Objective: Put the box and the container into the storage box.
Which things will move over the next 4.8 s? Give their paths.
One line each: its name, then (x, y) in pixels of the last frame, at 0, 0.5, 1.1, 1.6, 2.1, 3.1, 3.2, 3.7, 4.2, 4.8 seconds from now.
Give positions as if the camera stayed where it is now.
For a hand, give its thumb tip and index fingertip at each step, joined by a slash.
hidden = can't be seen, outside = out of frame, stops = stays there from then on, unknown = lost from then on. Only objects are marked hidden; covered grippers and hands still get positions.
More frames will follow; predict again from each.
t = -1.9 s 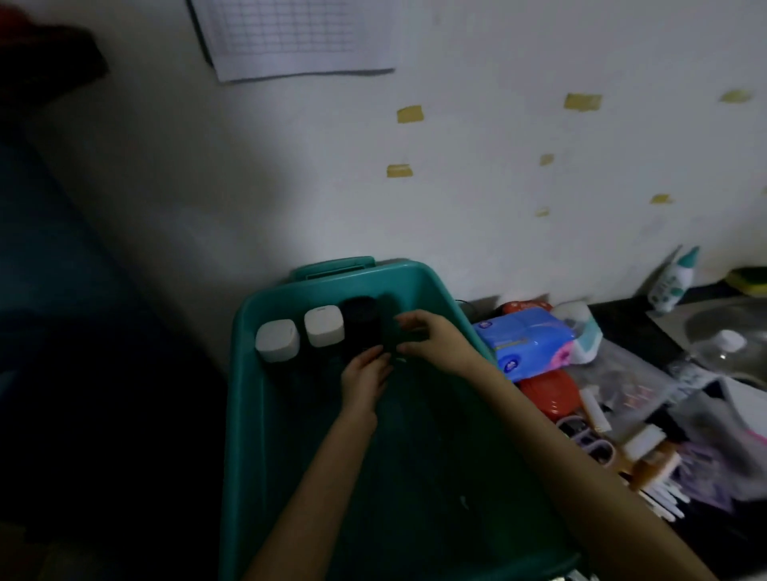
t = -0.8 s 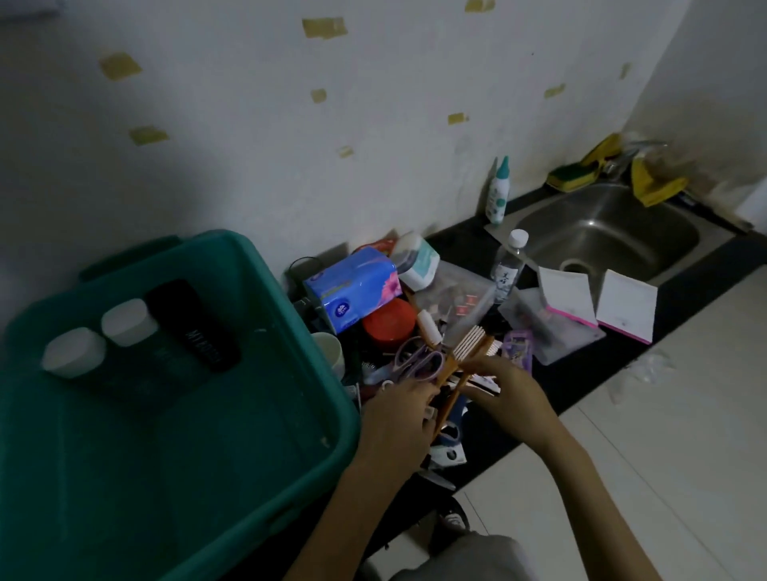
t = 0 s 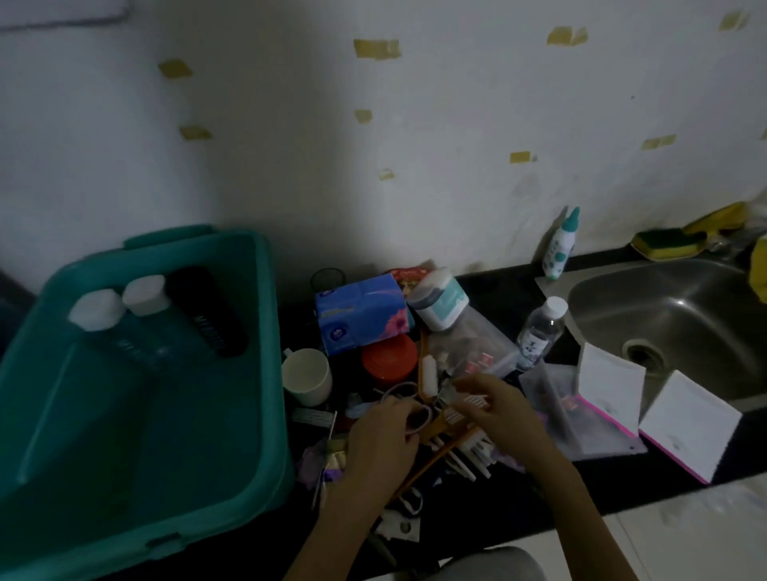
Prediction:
blue tissue pack: (362, 313) (362, 313) (360, 313) (393, 298) (492, 261) (498, 279) stops
left hand: (421, 421)/(425, 399) (366, 388)/(358, 357) (359, 355)/(351, 329) (379, 337)/(372, 310) (443, 340)/(444, 328) (454, 330)/(451, 318) (448, 337)/(447, 337) (384, 384)/(377, 354) (383, 353)/(379, 326) (383, 320)/(377, 299)
right hand: (452, 401)/(449, 383) (406, 346)/(400, 327) (359, 336)/(335, 283) (394, 310)/(377, 255) (483, 270)/(502, 224) (465, 267)/(467, 262) (458, 267)/(457, 261) (400, 342)/(393, 337) (408, 333)/(396, 324) (404, 317)/(408, 302)

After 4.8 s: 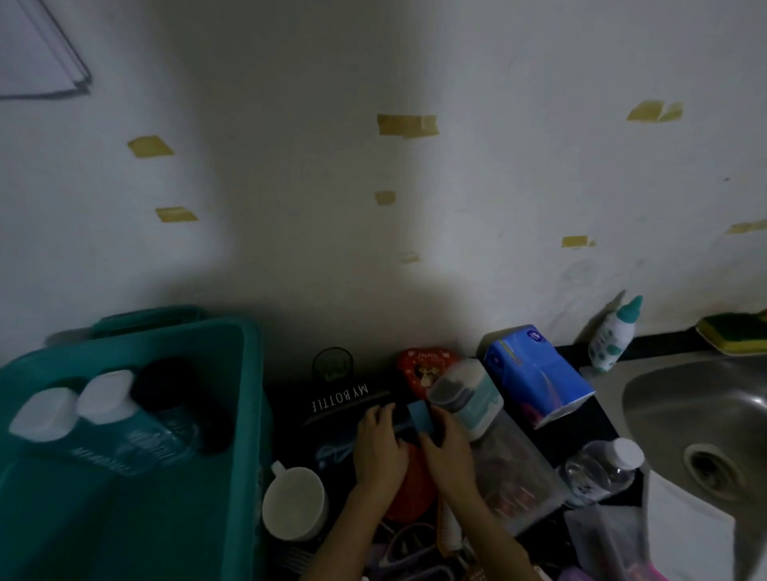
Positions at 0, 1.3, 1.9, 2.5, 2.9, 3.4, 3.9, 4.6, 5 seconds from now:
blue bottle with blue cap: (369, 436) (378, 433) (407, 423) (403, 460) (354, 510) (179, 562) (84, 497) (153, 408) (168, 421)
left hand: (396, 429)/(390, 397) (409, 442)/(391, 409) (418, 387)/(404, 390) (372, 427)/(387, 416) (300, 487)/(292, 440) (76, 572)/(153, 514) (34, 467)/(45, 497) (146, 427)/(155, 394) (164, 447)/(172, 386)
right hand: (422, 428)/(427, 405) (408, 444)/(435, 412) (427, 445)/(430, 424) (416, 462)/(400, 446) (370, 520)/(360, 458) outside/(187, 517) (29, 518)/(88, 461) (143, 443)/(165, 390) (124, 421)/(167, 357)

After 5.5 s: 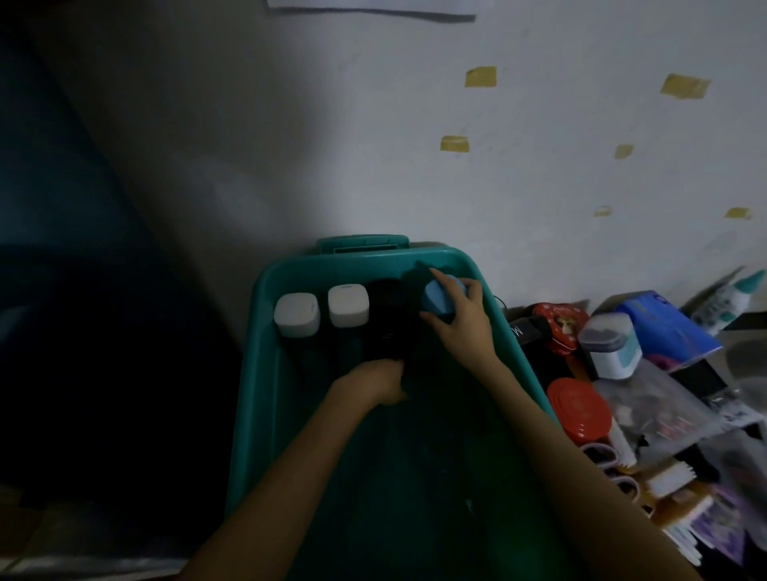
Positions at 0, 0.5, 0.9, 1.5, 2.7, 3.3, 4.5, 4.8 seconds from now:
smoky gray MY BOTTLE with black cap: (526, 332) (526, 332) (526, 332) (526, 332) (526, 332) (526, 332) (526, 332) (537, 346)
left hand: (410, 395)/(404, 371) (408, 402)/(399, 391) (404, 392)/(400, 343) (432, 381)/(429, 343) (614, 430)/(603, 402) (613, 448)/(594, 415) (511, 372)/(484, 331) (506, 372)/(486, 340)
right hand: (422, 314)/(434, 269) (420, 320)/(430, 274) (439, 325)/(432, 276) (483, 315)/(479, 285) (628, 418)/(618, 409) (610, 420)/(596, 414) (559, 358)/(554, 341) (558, 358)/(554, 342)

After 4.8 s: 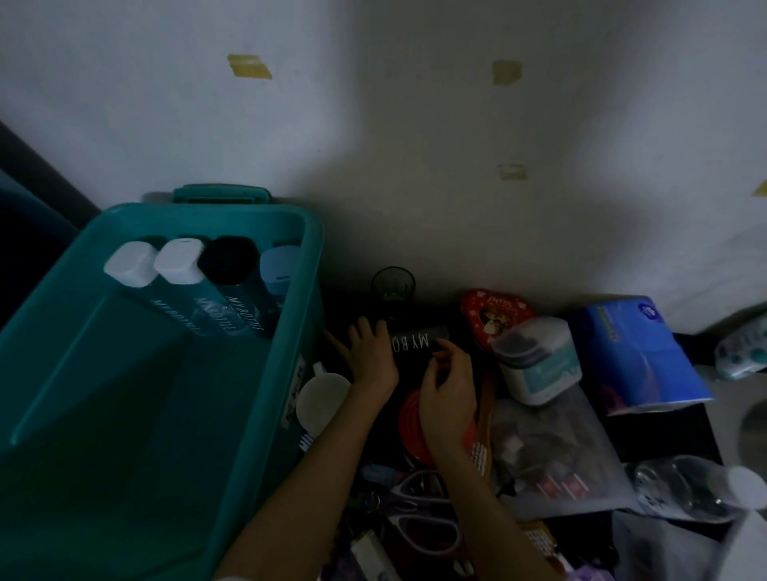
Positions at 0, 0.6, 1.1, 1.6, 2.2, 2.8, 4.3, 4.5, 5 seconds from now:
smoky gray MY BOTTLE with black cap: (405, 343) (412, 359) (430, 329) (444, 341) (265, 420) (84, 369) (155, 329) (164, 330) (164, 326)
left hand: (387, 363)/(379, 322) (415, 375)/(387, 342) (449, 364)/(405, 335) (441, 376)/(448, 350) (233, 459)/(292, 404) (57, 410)/(97, 361) (101, 311)/(92, 256) (110, 316)/(99, 262) (116, 319)/(109, 265)
right hand: (436, 362)/(438, 341) (441, 357)/(456, 335) (458, 342)/(461, 325) (455, 335)/(482, 300) (251, 426)/(316, 347) (41, 382)/(103, 323) (154, 329)/(174, 300) (165, 331)/(183, 304) (176, 344)/(205, 303)

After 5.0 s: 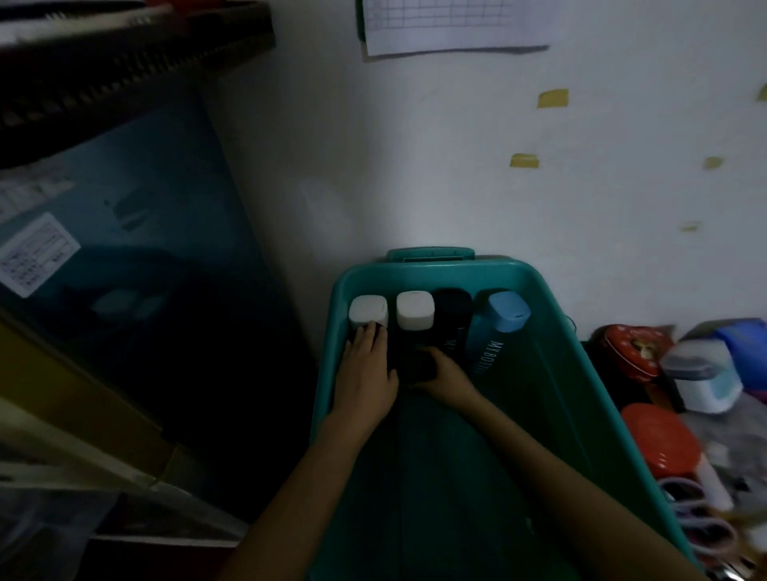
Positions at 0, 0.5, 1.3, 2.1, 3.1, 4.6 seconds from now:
left hand: (392, 361)/(381, 313) (457, 374)/(459, 334) outside outside outside outside
right hand: (406, 388)/(415, 350) (496, 364)/(491, 342) outside outside outside outside

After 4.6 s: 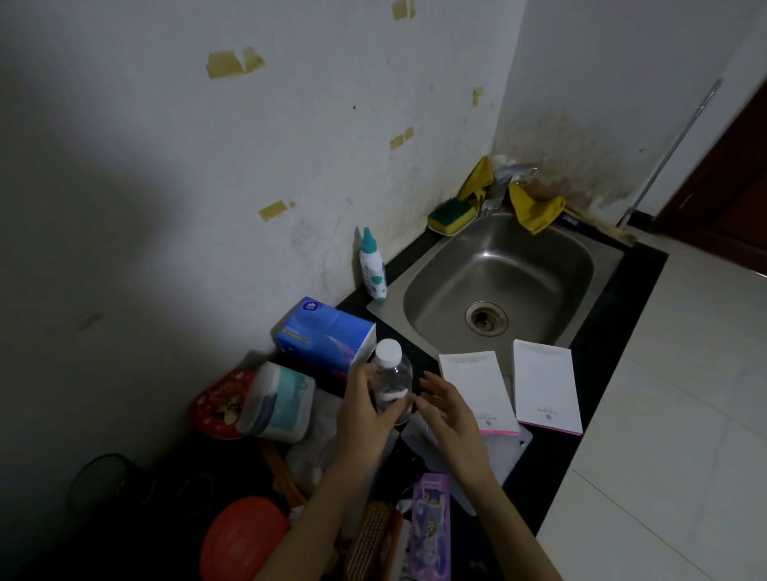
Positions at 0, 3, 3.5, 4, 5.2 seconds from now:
clear water bottle with white cap: (391, 383) outside outside outside outside
left hand: (408, 396)/(385, 362) outside outside outside outside

